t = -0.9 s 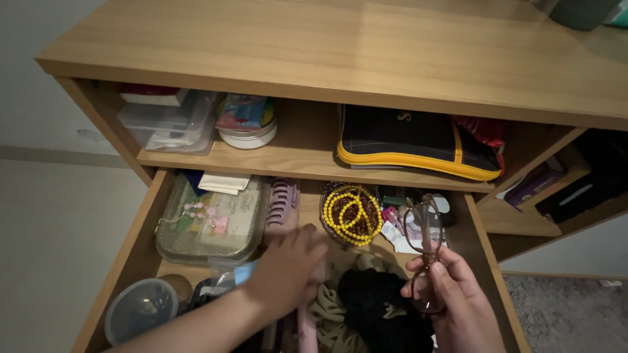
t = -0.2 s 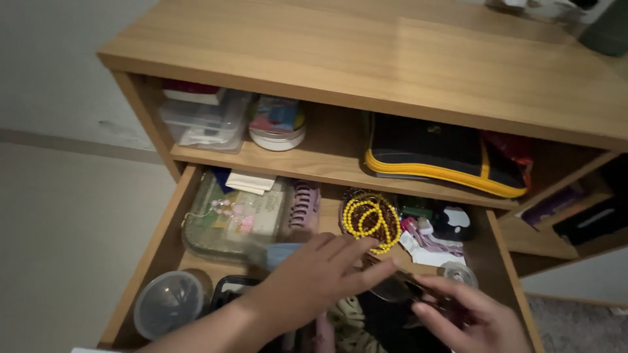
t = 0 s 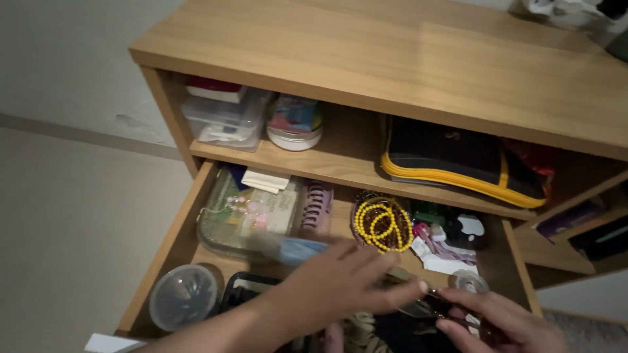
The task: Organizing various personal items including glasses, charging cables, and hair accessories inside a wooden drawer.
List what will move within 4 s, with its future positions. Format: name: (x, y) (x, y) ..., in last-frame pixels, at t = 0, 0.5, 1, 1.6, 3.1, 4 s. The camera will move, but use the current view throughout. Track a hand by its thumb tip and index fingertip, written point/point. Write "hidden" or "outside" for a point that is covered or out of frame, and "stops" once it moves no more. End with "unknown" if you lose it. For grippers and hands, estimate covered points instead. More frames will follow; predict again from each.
brown-framed eyeglasses: (427, 302) (364, 268) (436, 262) (384, 257) (354, 241) (404, 247)
clear plastic sleeve with blue cloth: (306, 253) (311, 255) (407, 227) (352, 227) (350, 231) (397, 241)
left hand: (351, 301)/(421, 289) (404, 313)/(415, 300) (379, 257)/(341, 183) (335, 199)/(375, 213) (362, 224)/(385, 230) (388, 270)/(354, 198)
right hand: (438, 325)/(437, 293) (392, 322)/(395, 256) (440, 283)/(434, 259) (424, 283)/(429, 275) (404, 299)/(412, 291) (443, 278)/(444, 277)

